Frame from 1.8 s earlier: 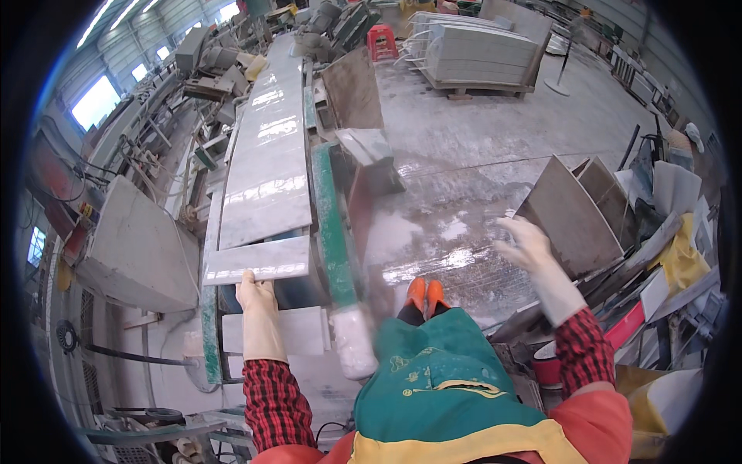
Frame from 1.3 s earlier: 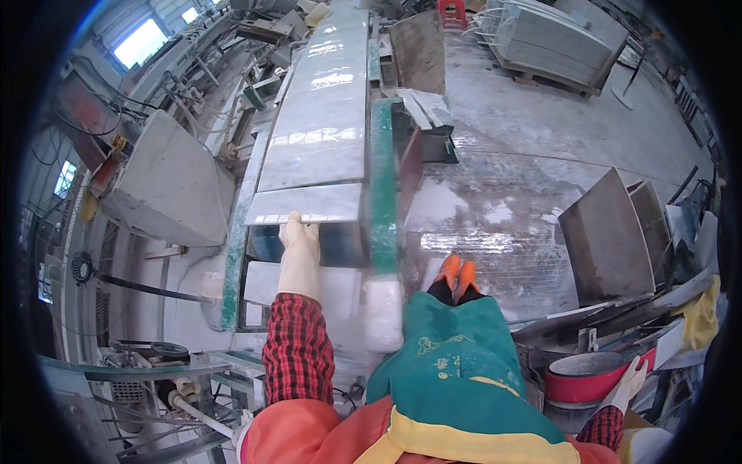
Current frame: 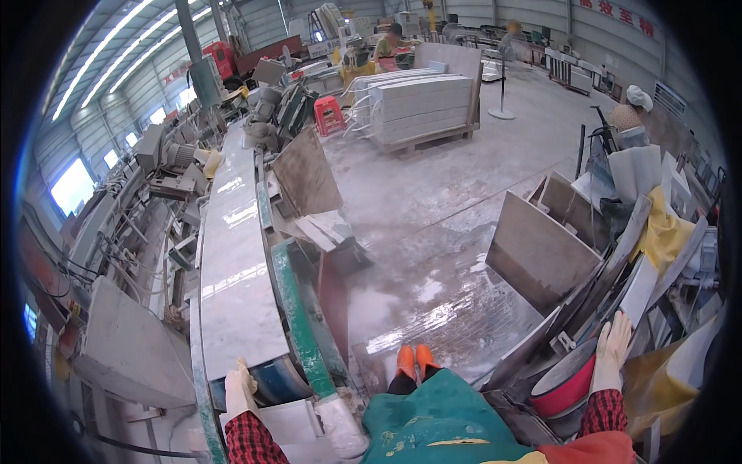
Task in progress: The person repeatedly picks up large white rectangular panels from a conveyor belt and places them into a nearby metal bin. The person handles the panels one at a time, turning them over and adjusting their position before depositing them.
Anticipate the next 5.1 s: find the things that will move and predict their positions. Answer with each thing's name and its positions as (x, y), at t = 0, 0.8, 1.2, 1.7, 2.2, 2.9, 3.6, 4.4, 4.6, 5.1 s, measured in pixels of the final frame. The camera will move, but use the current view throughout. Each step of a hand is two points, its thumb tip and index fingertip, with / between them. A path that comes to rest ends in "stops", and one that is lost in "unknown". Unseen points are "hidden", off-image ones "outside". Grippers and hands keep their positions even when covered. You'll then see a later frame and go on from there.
white rectangular stone panel: (635, 296) (635, 296) (635, 296) (635, 296) (635, 296) (635, 296) (635, 296) (635, 296) (635, 296) (619, 331)
left hand: (237, 356)/(248, 376) (324, 331)/(322, 314) (320, 333)/(318, 317) (323, 332)/(321, 317) (324, 330)/(323, 317) (326, 329)/(324, 318) (325, 329)/(324, 321) (318, 334)/(317, 321) (322, 332)/(322, 319) (329, 330)/(326, 322)
right hand: (610, 327)/(621, 313) (624, 305)/(631, 302) (622, 308)/(633, 303) (620, 308)/(631, 303) (616, 314)/(630, 308) (615, 317)/(625, 313) (610, 332)/(622, 323) (621, 304)/(631, 296) (617, 313)/(631, 306) (598, 358)/(624, 339)

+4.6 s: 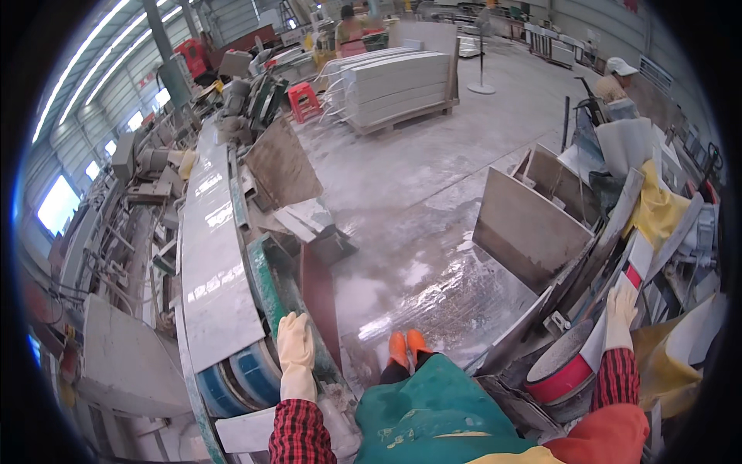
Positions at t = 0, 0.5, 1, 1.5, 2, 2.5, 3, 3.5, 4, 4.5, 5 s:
white rectangular stone panel: (607, 316) (607, 321) (516, 278) (242, 375) (236, 365) (235, 361) (235, 360) (235, 362) (227, 354) stops
left hand: (306, 329)/(304, 316) (311, 328)/(308, 319) (337, 313)/(337, 300) (252, 376)/(246, 365) (236, 375)/(230, 373) (234, 368)/(229, 365) (232, 366)/(236, 369) (223, 375)/(225, 372) (304, 327)/(297, 306) (298, 333)/(292, 314) (300, 331)/(294, 314)
right hand: (612, 292)/(626, 284) (594, 339)/(620, 319) (539, 311)/(552, 262) (305, 377)/(266, 364) (489, 284)/(487, 258) (557, 297)/(561, 276) (557, 302)/(561, 281) (600, 290)/(604, 278) (618, 281)/(624, 281) (617, 285)/(630, 282) (615, 288)/(628, 284)

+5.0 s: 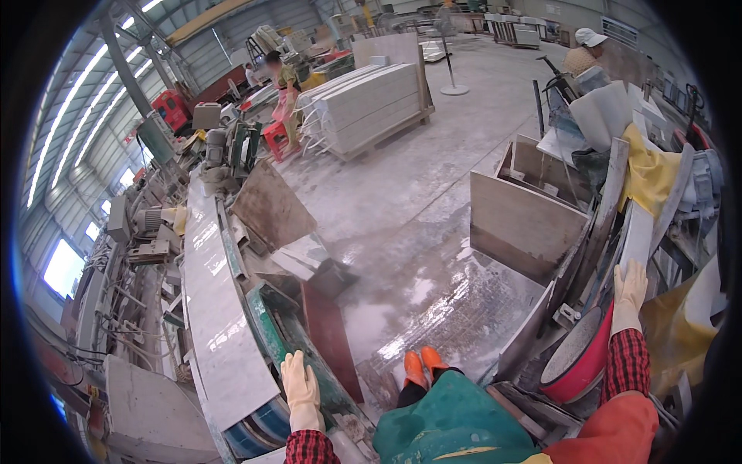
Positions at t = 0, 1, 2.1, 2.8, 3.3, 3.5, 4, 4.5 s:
white rectangular stone panel: (635, 246) (635, 246) (626, 274) (503, 327) (314, 357) (264, 410) (258, 420) (256, 405)
left hand: (308, 369)/(299, 354) (306, 367)/(302, 355) (308, 366)/(305, 359) (313, 363)/(307, 355) (326, 359)/(332, 344) (279, 398)/(279, 384) (253, 421)/(253, 415) (255, 410)/(256, 407)
right hand: (620, 269)/(633, 261) (618, 275)/(631, 266) (614, 294)/(627, 281) (613, 271)/(612, 263) (399, 376)/(370, 345) (328, 414)/(296, 397) (524, 272)/(522, 254) (622, 278)/(630, 264)

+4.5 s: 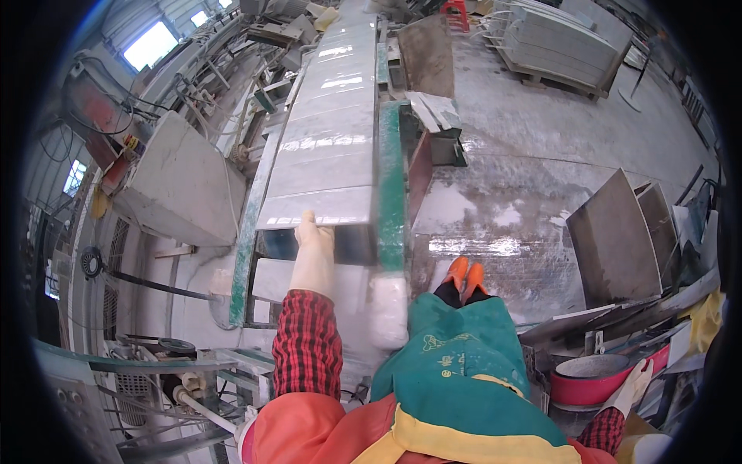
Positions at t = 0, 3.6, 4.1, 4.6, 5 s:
white rectangular stone panel: (315, 209) (343, 178) stops
left hand: (310, 213)/(310, 211) (416, 209)/(416, 193) stops

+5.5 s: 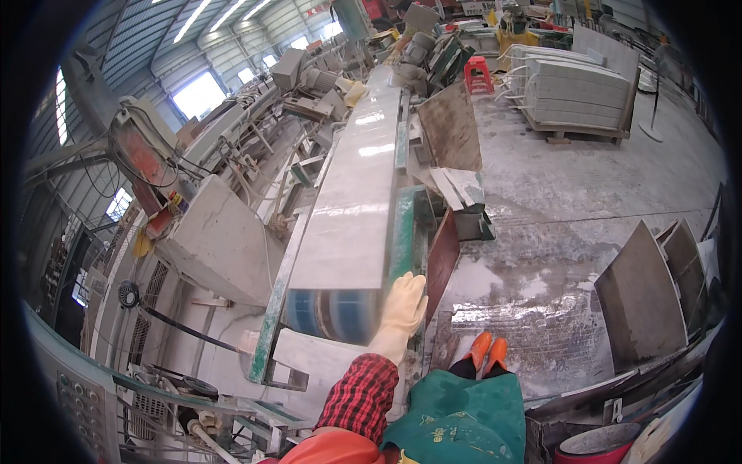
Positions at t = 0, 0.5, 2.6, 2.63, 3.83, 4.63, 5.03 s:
white rectangular stone panel: hidden hidden (680, 393) (680, 393) (660, 424) (648, 438) (639, 451)
left hand: (425, 297)/(424, 283) (425, 296)/(423, 282) (409, 292)/(411, 275) (405, 291)/(405, 273) (403, 293)/(405, 278) (428, 297)/(424, 289) (428, 298)/(422, 287)
right hand: (657, 423)/(667, 413) (655, 424)/(663, 418) (642, 413)/(656, 409) (640, 409)/(656, 404) unknown

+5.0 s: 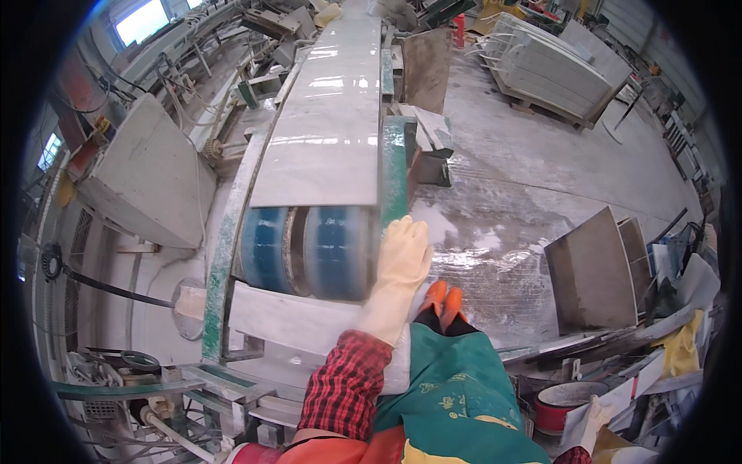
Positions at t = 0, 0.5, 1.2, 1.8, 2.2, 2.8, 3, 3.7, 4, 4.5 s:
white rectangular stone panel: (603, 412) (613, 307) (321, 235) (306, 214) (307, 211) (325, 209) stops
left hand: (430, 246)/(426, 233) (482, 252)/(478, 233) (300, 238)/(303, 232) (291, 215)/(291, 216) (292, 211)/(298, 221) (335, 226)/(327, 228) (473, 260)/(460, 265) (551, 346)/(532, 354) (546, 317)/(536, 322) (407, 230)/(408, 202)
right hand: (595, 400)/(613, 406) (598, 335)/(621, 300) (461, 274)/(451, 235) (605, 355)/(614, 342) (600, 350)/(608, 338) (589, 275)/(574, 260) (577, 253)/(555, 236) (591, 283)/(586, 261) (612, 302)/(597, 281) (637, 372)/(631, 346)

